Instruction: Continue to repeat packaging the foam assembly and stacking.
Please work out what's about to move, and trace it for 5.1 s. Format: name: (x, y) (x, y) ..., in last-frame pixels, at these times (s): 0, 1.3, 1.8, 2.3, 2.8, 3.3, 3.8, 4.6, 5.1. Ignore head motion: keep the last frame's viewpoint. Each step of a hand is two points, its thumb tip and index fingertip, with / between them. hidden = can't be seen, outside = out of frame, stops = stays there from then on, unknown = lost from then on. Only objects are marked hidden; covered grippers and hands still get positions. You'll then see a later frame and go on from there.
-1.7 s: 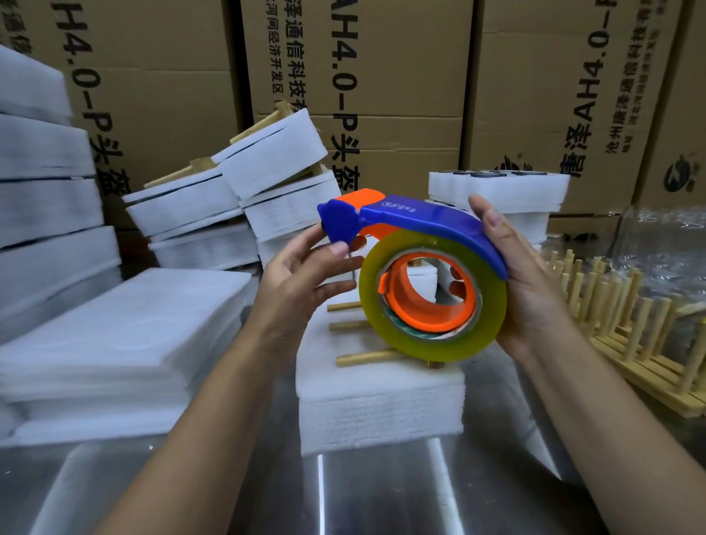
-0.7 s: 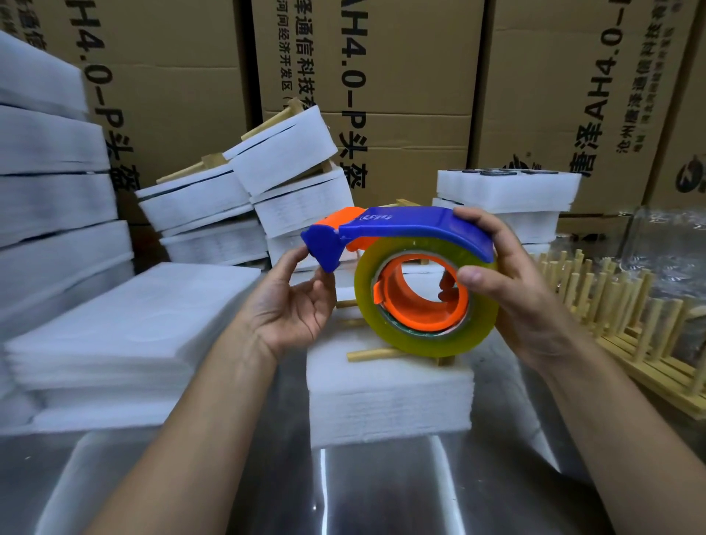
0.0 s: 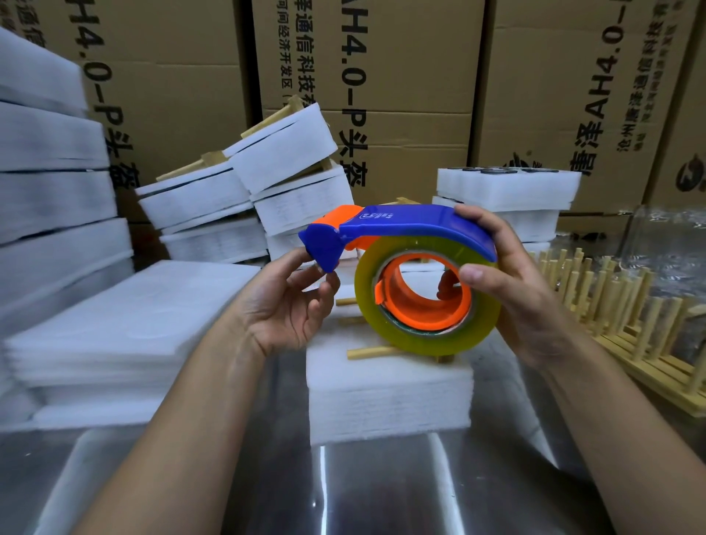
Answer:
blue and orange tape dispenser: (417, 276) (399, 279) (455, 251) (515, 285) (505, 302) (495, 318) stops
left hand: (327, 246)/(341, 265) (296, 280)/(306, 282) (295, 237)/(293, 257) (280, 277)/(265, 304) (286, 319)/(273, 329) (301, 358)/(301, 372) (310, 362)/(307, 373) (309, 366)/(299, 377) (302, 365)/(297, 373)
right hand: (464, 277)/(454, 208) (425, 304)/(445, 213) (503, 276)/(522, 180) (542, 302)/(544, 226) (537, 320)/(525, 253) (522, 337)/(504, 291) (521, 338)/(503, 295) stops

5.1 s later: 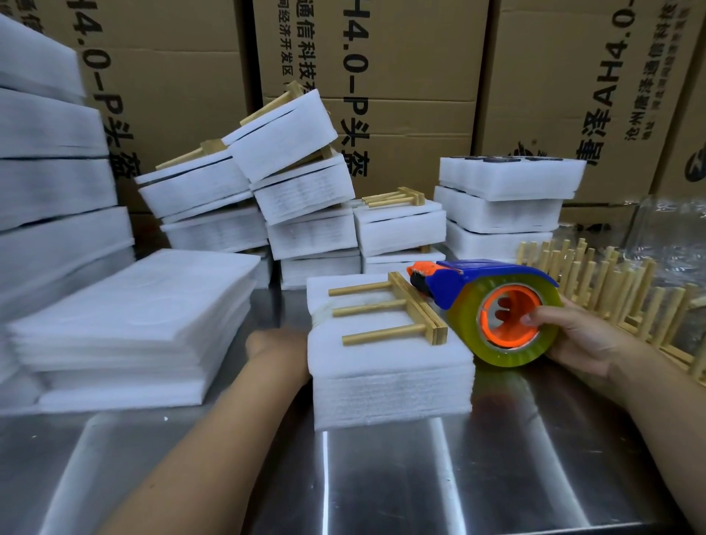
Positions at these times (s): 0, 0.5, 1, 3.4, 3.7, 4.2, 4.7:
blue and orange tape dispenser: (494, 308) (495, 307) (500, 302) (467, 302) (477, 293) stops
white foam package with wooden rack: (389, 347) (389, 347) (392, 345) (347, 336) (348, 340) stops
left hand: (301, 353)/(297, 361) (290, 344)/(289, 360) (328, 278)/(324, 328) (300, 273)/(305, 296) (300, 287)/(314, 309) (302, 286)/(315, 313) (327, 301)/(330, 316)
right hand: (519, 327)/(499, 284) (519, 327)/(500, 284) (530, 320)/(516, 262) (486, 318)/(487, 255) (496, 306)/(501, 243) (496, 303)/(498, 244) (496, 306)/(495, 250)

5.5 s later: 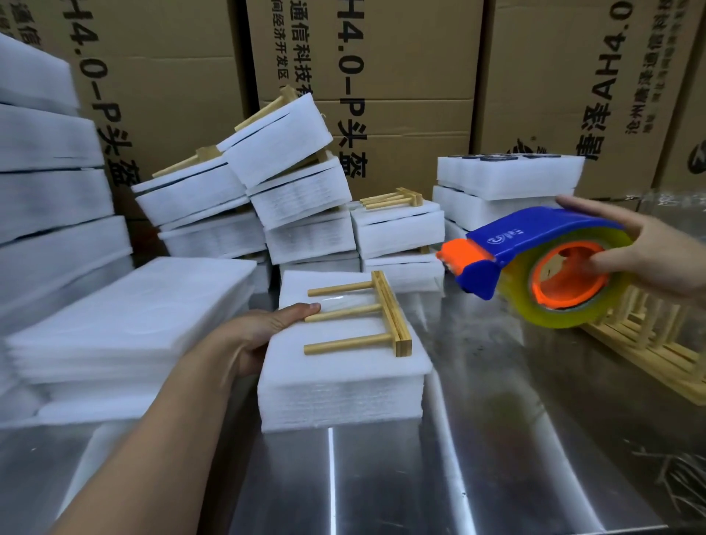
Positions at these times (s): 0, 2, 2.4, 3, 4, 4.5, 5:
blue and orange tape dispenser: (548, 263) (484, 319) stops
white foam package with wooden rack: (345, 349) (344, 346) (344, 344) (345, 349) (354, 359) (349, 362) (349, 363)
left hand: (322, 314)/(322, 330) (285, 281)/(299, 306) (281, 290)/(285, 308) (275, 304)/(279, 339) (409, 254)/(374, 256) (380, 269)/(351, 278) (378, 277)/(359, 295)
right hand: (584, 273)/(553, 201) (488, 322)/(461, 271) (488, 320)/(464, 270) (488, 321)/(464, 270) (492, 317)/(469, 269) (477, 291)/(465, 265) (470, 288)/(460, 264)

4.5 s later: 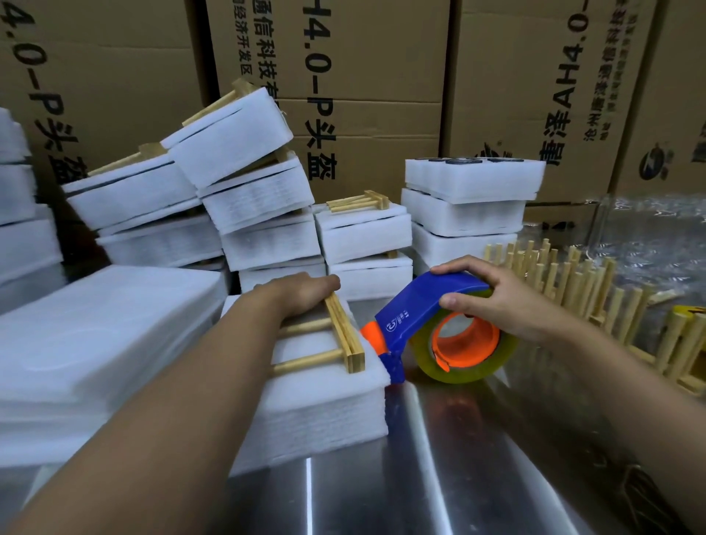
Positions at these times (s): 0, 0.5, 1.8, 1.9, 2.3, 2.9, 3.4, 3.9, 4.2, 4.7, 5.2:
blue and orange tape dispenser: (450, 327) (446, 326) (474, 319) (477, 308) (477, 304) (469, 313) (476, 321) stops
white foam package with wooden rack: (311, 375) (311, 376) (286, 364) (290, 365) (301, 375) (303, 373) (304, 374) (304, 376) (302, 376) (301, 372) (292, 370)
left hand: (342, 275)/(315, 285) (341, 284)/(323, 303) (301, 262)/(287, 286) (306, 264)/(293, 288) (326, 278)/(308, 297) (330, 280)/(300, 290) (327, 279)/(305, 295) (325, 278)/(307, 297) (327, 275)/(311, 292) (308, 239)/(294, 246) (254, 269)/(238, 291)
right hand: (439, 299)/(427, 272) (431, 297)/(422, 270) (490, 275)/(483, 264) (488, 283)/(495, 258) (459, 327)/(485, 277) (461, 342)/(449, 318) (410, 290)/(395, 265) (351, 276)/(329, 289) (353, 277)/(312, 313) (333, 298)/(308, 320) (347, 282)/(311, 307)

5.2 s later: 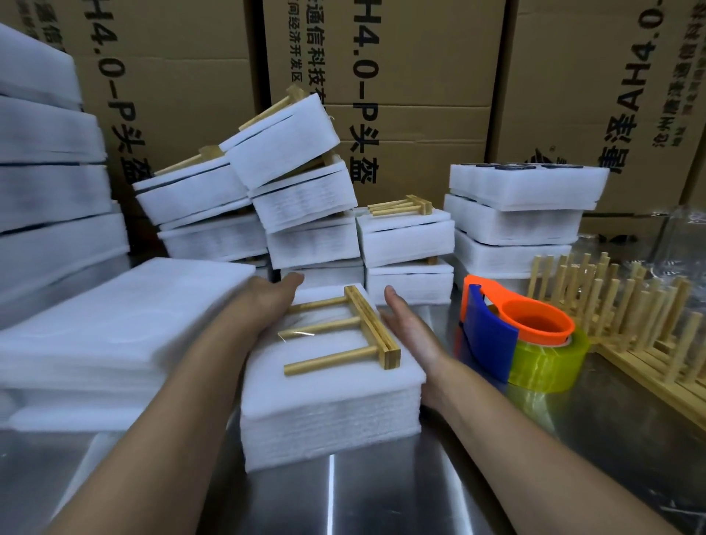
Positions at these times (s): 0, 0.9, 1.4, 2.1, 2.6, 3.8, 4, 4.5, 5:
white foam package with wooden rack: (329, 370) (348, 359) (353, 356) (367, 349) (358, 343) (387, 288) (379, 291) (468, 160) (400, 170)
left hand: (297, 268)/(280, 288) (278, 299)/(294, 300) (289, 282)/(301, 303) (336, 298)/(347, 310) (330, 309)/(341, 314) (371, 275)/(334, 247) (359, 273)/(328, 250) (342, 291)/(331, 285) (355, 308)/(338, 285)
right hand: (387, 286)/(350, 309) (415, 282)/(392, 304) (404, 283)/(379, 305) (408, 293)/(394, 300) (400, 289)/(393, 285) (442, 297)/(440, 284) (431, 320)/(436, 290) (499, 171)/(544, 169) (419, 143)/(457, 164)

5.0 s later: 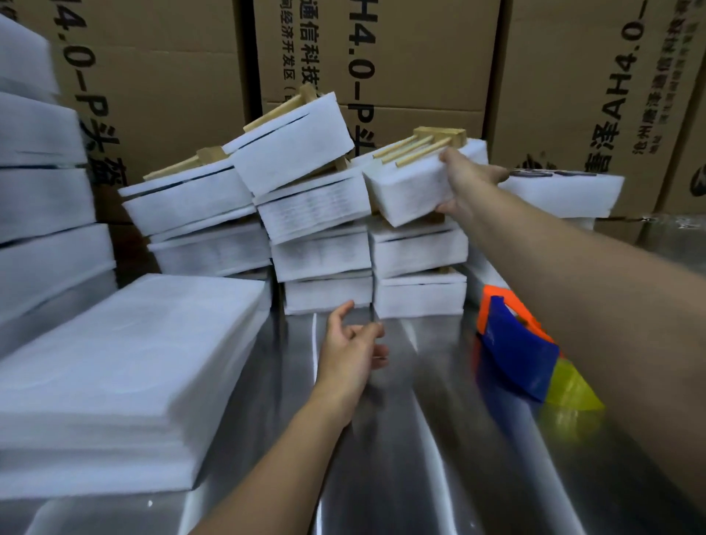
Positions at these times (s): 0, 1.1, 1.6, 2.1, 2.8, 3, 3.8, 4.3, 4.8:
white foam package with wooden rack: (419, 176) (418, 193) stops
foam tray with six glass cups: (563, 193) (563, 193) (544, 189) (549, 188) (598, 175) (620, 200) (424, 367) (423, 382) (439, 399)
left hand: (376, 326)/(355, 300) (373, 331)/(352, 302) (373, 330)/(353, 302) (374, 330)/(356, 302) (376, 330)/(365, 304) (376, 330)/(373, 312) (349, 317)/(367, 317) (342, 323)/(369, 331) (350, 331)/(372, 339)
right hand: (439, 149)/(474, 170) (523, 180)/(564, 200) (523, 164)/(528, 183) (548, 169)/(555, 188) (614, 163)/(630, 197) (622, 208)/(627, 211) (406, 420)/(412, 396) (527, 366)/(517, 379) (609, 307)/(613, 291)

